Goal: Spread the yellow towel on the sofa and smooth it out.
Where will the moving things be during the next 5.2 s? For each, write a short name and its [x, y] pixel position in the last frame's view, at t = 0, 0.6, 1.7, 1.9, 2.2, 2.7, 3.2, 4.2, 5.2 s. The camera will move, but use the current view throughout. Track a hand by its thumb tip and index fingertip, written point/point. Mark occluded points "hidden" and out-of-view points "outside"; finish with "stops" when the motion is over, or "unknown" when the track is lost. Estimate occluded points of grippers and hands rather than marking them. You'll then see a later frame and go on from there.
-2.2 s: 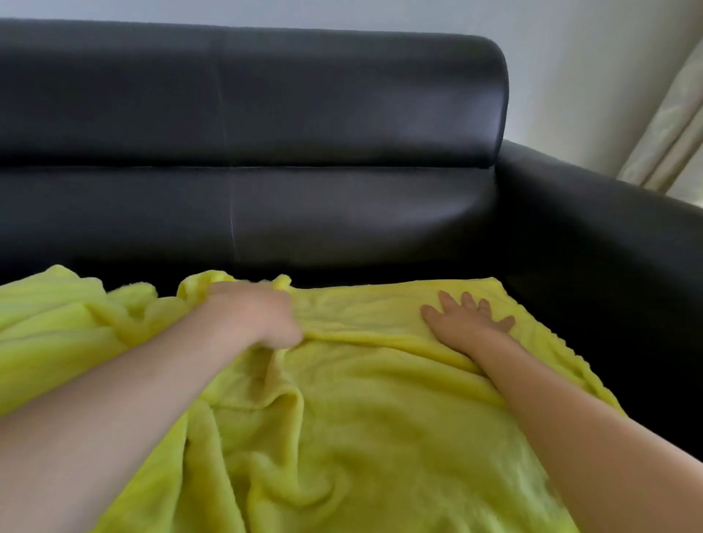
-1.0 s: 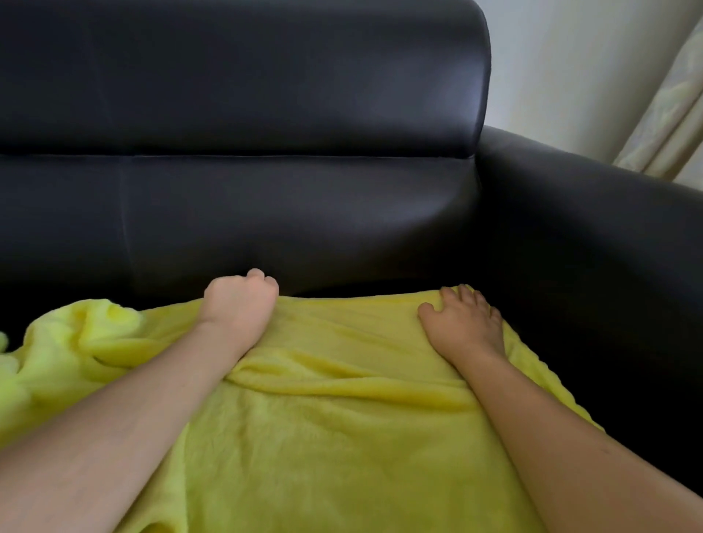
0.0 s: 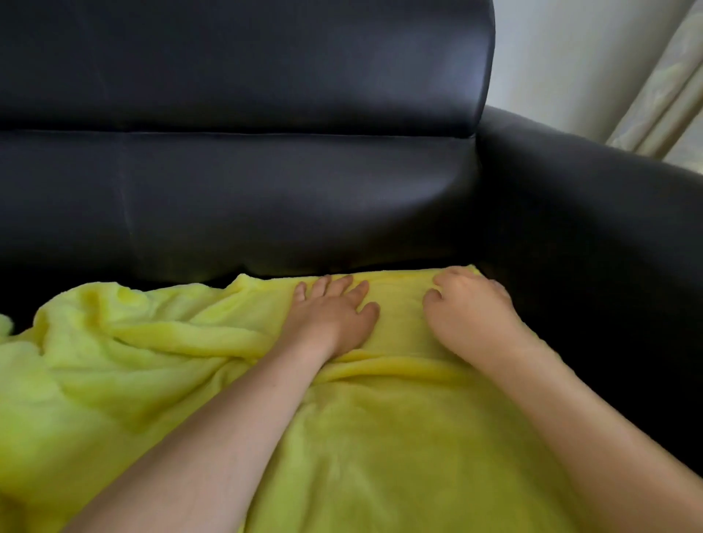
yellow towel: [302, 423] [271, 456] outside outside outside outside outside hidden hidden
left hand: [375, 300]/[366, 277] [378, 347]/[375, 347] outside outside outside unknown
right hand: [434, 287]/[433, 290] [425, 332]/[434, 306] outside outside outside outside outside/[108, 486] unknown

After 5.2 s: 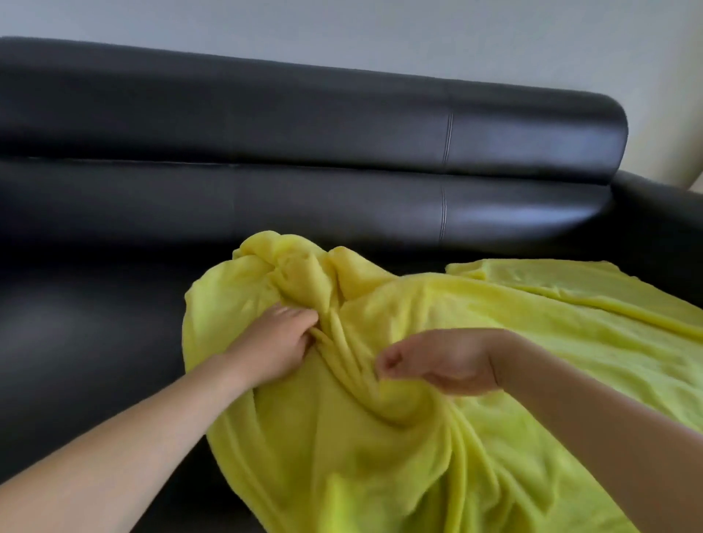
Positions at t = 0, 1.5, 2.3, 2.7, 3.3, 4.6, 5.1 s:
yellow towel: [423, 401] [373, 380] [369, 350] [375, 341] [388, 336] [395, 328] [397, 325]
left hand: [308, 326]/[308, 333] [279, 341]/[277, 336] [335, 288]/[328, 272] [317, 264]/[298, 265] [350, 260]/[349, 253] [361, 242]/[361, 241] [360, 235]/[359, 236]
right hand: [379, 383]/[375, 386] [413, 307]/[394, 272] [383, 290]/[391, 268] [388, 279]/[389, 271] [439, 266]/[430, 250] [448, 267]/[444, 263] [430, 261]/[438, 271]

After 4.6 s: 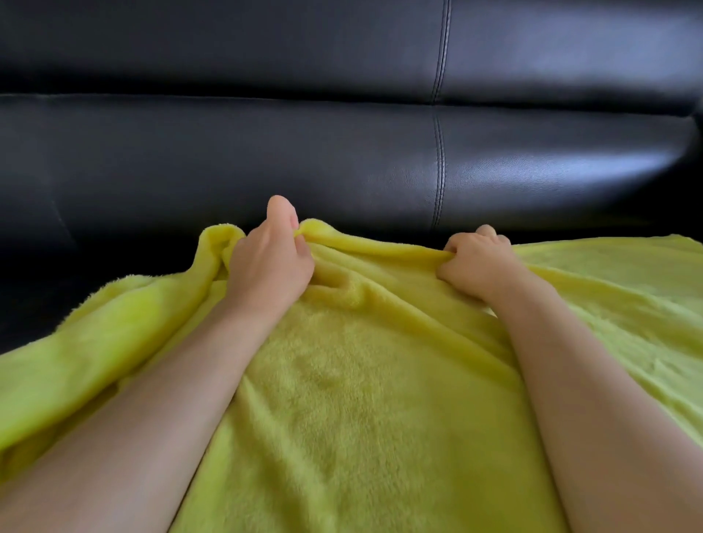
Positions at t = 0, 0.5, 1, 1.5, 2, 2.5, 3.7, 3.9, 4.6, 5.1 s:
yellow towel: [362, 379] [363, 379] [361, 379] [359, 385] [340, 390] [301, 446] outside outside outside outside
left hand: [291, 230]/[291, 229] [287, 217]/[287, 219] [269, 232]/[273, 229] [343, 270]/[345, 255] [336, 282]/[299, 259] [111, 338]/[76, 310] outside outside outside unknown
right hand: [450, 263]/[443, 254] [420, 256]/[433, 274] [469, 252]/[487, 243] [409, 242]/[406, 230] [379, 273]/[384, 254] [384, 272]/[395, 260] outside outside outside/[24, 335] outside/[18, 339]

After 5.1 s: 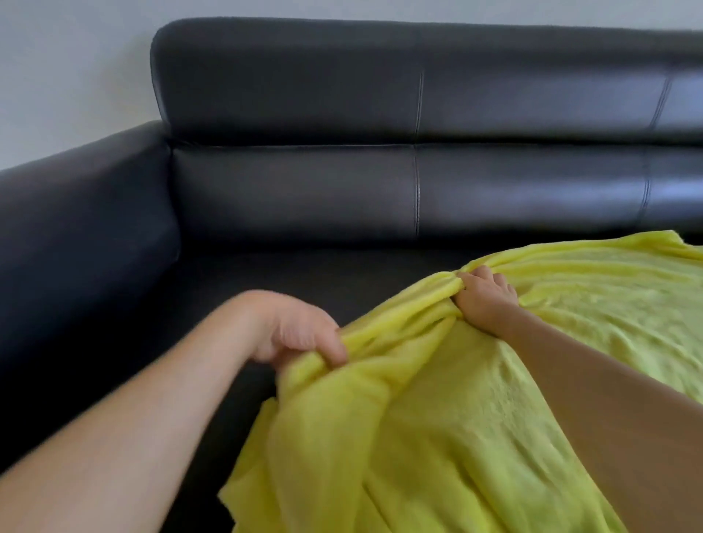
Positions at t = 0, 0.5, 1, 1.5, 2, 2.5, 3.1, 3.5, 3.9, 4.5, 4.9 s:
yellow towel: [494, 385] [443, 378] [406, 370] [392, 370] [401, 368] [376, 366] [374, 361] [354, 352] [347, 344] [351, 331] [350, 329]
left hand: [345, 379]/[355, 382] [267, 297]/[250, 285] [248, 287]/[228, 272] [254, 303]/[230, 282] [217, 288]/[209, 286] [208, 276]/[222, 269] [256, 285]/[236, 272] [236, 274]/[236, 262] [207, 264]/[202, 249] [190, 251]/[198, 253] [224, 255]/[202, 257]
right hand: [452, 287]/[449, 277] [440, 282]/[428, 240] [381, 252]/[377, 253] [356, 275]/[345, 263] [327, 267]/[343, 282] [316, 284]/[332, 299] [328, 273]/[342, 255] [309, 270]/[309, 264] [317, 261]/[314, 255] [323, 245]/[327, 250] [320, 245]/[324, 250]

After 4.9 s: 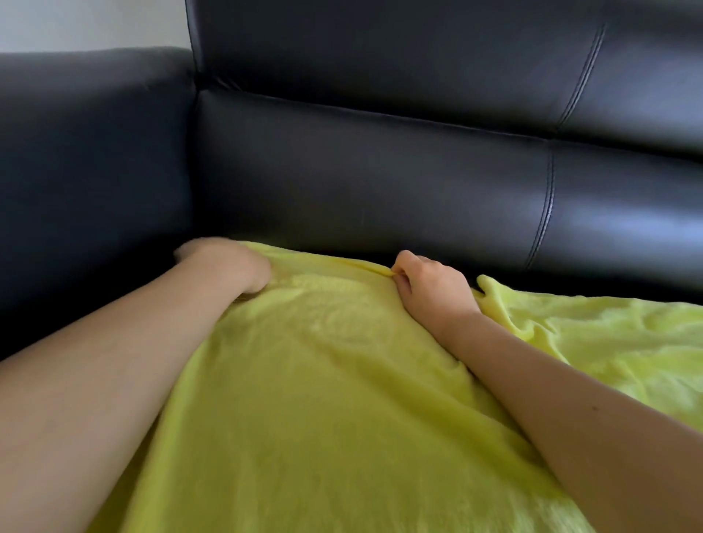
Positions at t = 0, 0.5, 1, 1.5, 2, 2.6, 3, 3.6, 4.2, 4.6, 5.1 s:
yellow towel: [428, 401] [446, 410] [461, 416] [459, 470] outside outside hidden outside outside outside outside
left hand: [255, 258]/[220, 254] [344, 281]/[339, 257] [344, 280]/[339, 255] [345, 280]/[338, 264] [130, 388]/[79, 361] outside outside outside outside/[147, 449] [193, 404]/[181, 340] [248, 280]/[238, 257]
right hand: [397, 265]/[398, 272] [456, 226]/[459, 232] [495, 268]/[511, 281] [393, 346]/[405, 315] outside/[385, 477] outside/[386, 473] outside outside outside/[362, 464] [354, 489]/[393, 391] [388, 397]/[415, 342]

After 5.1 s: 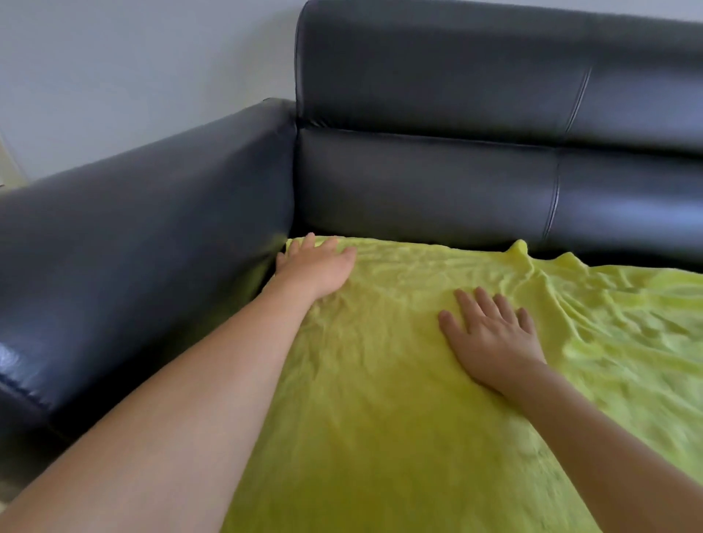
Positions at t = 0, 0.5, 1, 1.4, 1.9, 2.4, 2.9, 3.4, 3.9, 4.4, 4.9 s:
yellow towel: [494, 401] [481, 373] [465, 366] [466, 367] [464, 369] [472, 377] [465, 370] [487, 397] [581, 481] [565, 510] [595, 521]
left hand: [348, 248]/[333, 238] [346, 255]/[332, 237] [338, 241]/[319, 239] [331, 247]/[308, 248] [333, 247]/[317, 238] [307, 236]/[305, 233] [309, 232]/[307, 239] [355, 283]/[324, 267] [394, 399]/[363, 335] [289, 391]/[266, 349] [304, 434]/[285, 375]
right hand: [442, 312]/[456, 287] [418, 280]/[429, 259] [422, 284]/[434, 263] [424, 284]/[436, 263] [426, 284]/[438, 264] [427, 283]/[441, 264] [429, 284]/[440, 265] [436, 281]/[444, 271] [461, 392]/[464, 352] [431, 445]/[464, 388] [457, 424]/[491, 376]

